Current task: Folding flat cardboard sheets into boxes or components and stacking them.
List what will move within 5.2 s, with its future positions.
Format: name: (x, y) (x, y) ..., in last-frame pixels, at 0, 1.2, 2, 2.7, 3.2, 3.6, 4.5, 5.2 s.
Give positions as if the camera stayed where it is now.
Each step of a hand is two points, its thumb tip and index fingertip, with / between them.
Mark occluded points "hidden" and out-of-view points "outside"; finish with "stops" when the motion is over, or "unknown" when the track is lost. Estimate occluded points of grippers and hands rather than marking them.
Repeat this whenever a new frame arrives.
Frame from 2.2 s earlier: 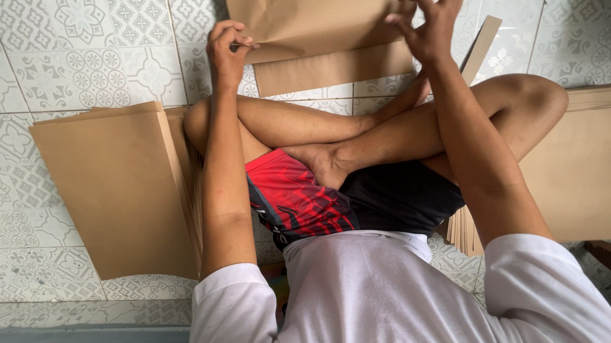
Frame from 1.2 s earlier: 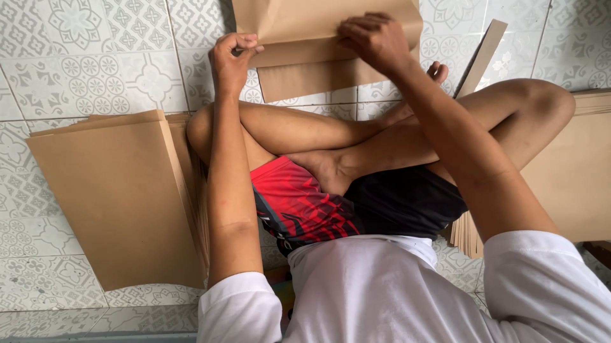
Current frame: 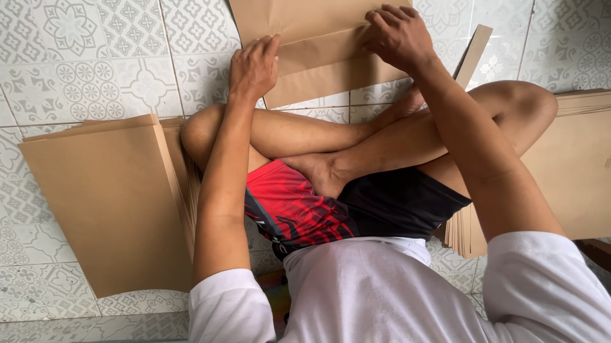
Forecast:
brown kraft paper sheet: (320, 24) (316, 13) (317, 23) (322, 17) (322, 22) (328, 16) outside (322, 1)
left hand: (272, 57)/(276, 34) (313, 60)/(301, 36) (280, 72)/(299, 47) (339, 76)/(330, 37) (266, 75)/(249, 42) (274, 65)/(256, 34) (271, 65)/(254, 39) (253, 65)/(247, 50)
right hand: (367, 45)/(370, 14) (359, 41)/(347, 38) (354, 57)/(344, 33) (352, 72)/(341, 37) (346, 64)/(349, 22) (317, 67)/(326, 14) (383, 54)/(392, 29) (392, 47)/(411, 35)

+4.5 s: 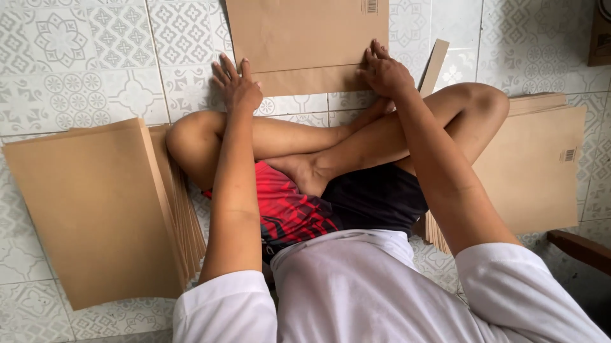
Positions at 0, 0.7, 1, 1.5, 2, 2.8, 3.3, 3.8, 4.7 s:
brown kraft paper sheet: (307, 21) (304, 26) (303, 21) (292, 46) (308, 49) (192, 135) (116, 252) (121, 251) (135, 222)
left hand: (257, 83)/(241, 58) (240, 82)/(234, 68) (238, 77)/(233, 60) (215, 65)/(233, 47) (260, 77)/(244, 65) (130, 178)/(116, 148) (76, 292)/(58, 289) (80, 296)/(55, 279) (75, 254)/(76, 242)
right hand: (361, 73)/(368, 51) (369, 66)/(385, 56) (368, 65)/(384, 52) (373, 51)/(360, 47) (330, 110)/(327, 81) (260, 138)/(259, 130) (167, 279)/(180, 269) (178, 282)/(171, 235) (177, 230)/(187, 199)

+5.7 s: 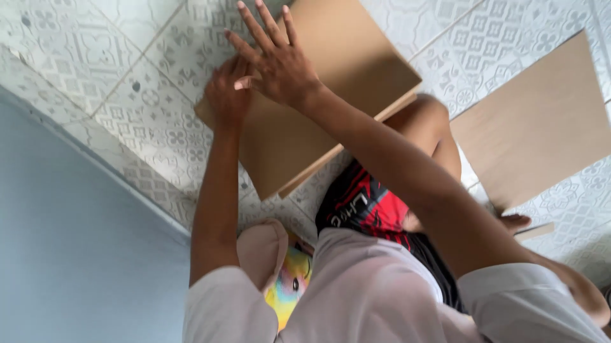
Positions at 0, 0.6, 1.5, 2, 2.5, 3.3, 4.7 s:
brown kraft paper sheet: (315, 95) (311, 80) (297, 80) (291, 99) (301, 91) (302, 68) (302, 68)
brown kraft paper sheet: (533, 122) (533, 122) (533, 122) (533, 122) (533, 122) (522, 125) (549, 111)
left hand: (249, 67)/(246, 54) (267, 55)/(260, 35) (312, 137)/(301, 99) (307, 141)/(294, 101) (308, 137)/(297, 101) (482, 132)/(503, 115) (494, 117)/(507, 96)
right hand: (229, 86)/(226, 28) (290, 25)/outside (304, 124)/(304, 70) (330, 89)/(341, 39) (444, 117)/(482, 77) (517, 204)/(526, 208) (551, 207)/(574, 210)

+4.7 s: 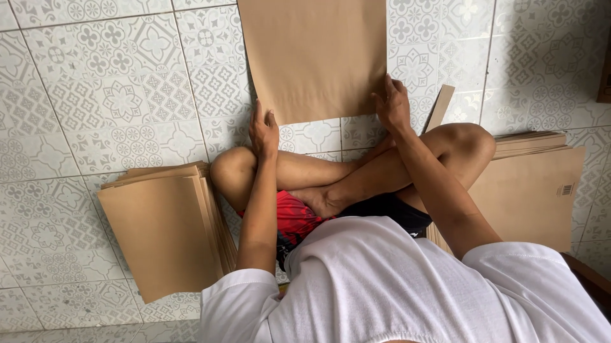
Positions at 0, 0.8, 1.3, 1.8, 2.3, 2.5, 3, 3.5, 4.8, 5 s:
brown kraft paper sheet: (317, 50) (314, 51) (321, 62) (329, 70) (338, 80) (338, 81) (342, 81) (343, 83) (345, 89) (346, 90)
left hand: (270, 114)/(258, 101) (271, 113)/(257, 103) (275, 122)/(276, 110) (282, 128)/(272, 109) (301, 135)/(293, 114) (302, 135)/(291, 114) (301, 131)/(292, 111) (299, 129)/(292, 110) (299, 131)/(290, 114) (300, 131)/(296, 114)
right hand: (372, 96)/(388, 76) (376, 96)/(387, 69) (380, 108)/(380, 80) (364, 118)/(371, 79) (295, 130)/(295, 112) (296, 130)/(293, 114) (299, 127)/(296, 113) (299, 127)/(296, 115) (302, 128)/(299, 118) (303, 130)/(301, 119)

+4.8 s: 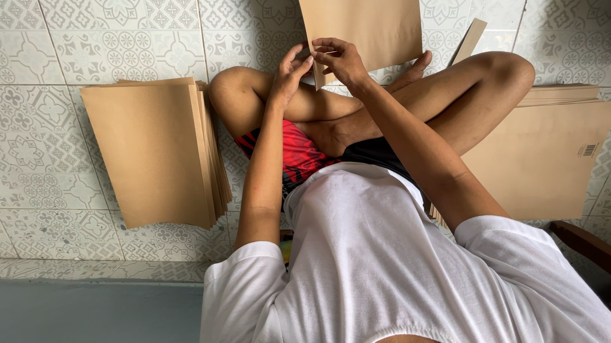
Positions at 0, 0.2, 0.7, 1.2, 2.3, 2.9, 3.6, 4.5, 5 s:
brown kraft paper sheet: (363, 24) (364, 25) (363, 26) (362, 26) (358, 25) outside outside (327, 12) (327, 7)
left hand: (311, 60)/(302, 46) (312, 62)/(308, 46) (312, 59)/(313, 46) (310, 61)/(311, 48) (288, 50)/(278, 32) (335, 51)/(330, 41) (347, 44)/(344, 44) (264, 36)/(268, 37) (282, 61)/(277, 40)
right hand: (315, 55)/(313, 44) (316, 58)/(314, 46) (317, 55)/(321, 46) (313, 56)/(314, 52) (329, 41)/(335, 45) (336, 22)/(338, 26) (364, 43)/(367, 40) (413, 37)/(427, 19) (405, 32)/(407, 16)

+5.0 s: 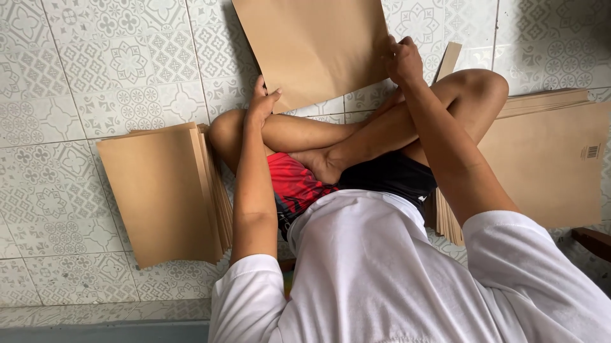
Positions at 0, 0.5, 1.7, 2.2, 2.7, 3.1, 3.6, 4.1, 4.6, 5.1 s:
brown kraft paper sheet: (313, 43) (316, 44) (323, 14) (326, 19) (326, 22) (331, 27) (329, 20) (331, 14) (319, 18) (321, 24)
left hand: (278, 93)/(273, 75) (262, 88)/(246, 74) (265, 58)/(218, 18) (270, 63)/(258, 25) (266, 51)/(267, 39) (273, 53)/(265, 31) (268, 45)/(267, 43) (279, 44)/(274, 48) (272, 45)/(264, 48) (275, 64)/(281, 51)
right hand: (387, 55)/(387, 42) (393, 52)/(397, 41) (381, 44)/outside (386, 52)/(385, 10) (388, 36)/(389, 21) (398, 29)/outside (397, 28)/(395, 20) (299, 67)/(293, 30) (358, 44)/(363, 40) (374, 43)/(375, 37)

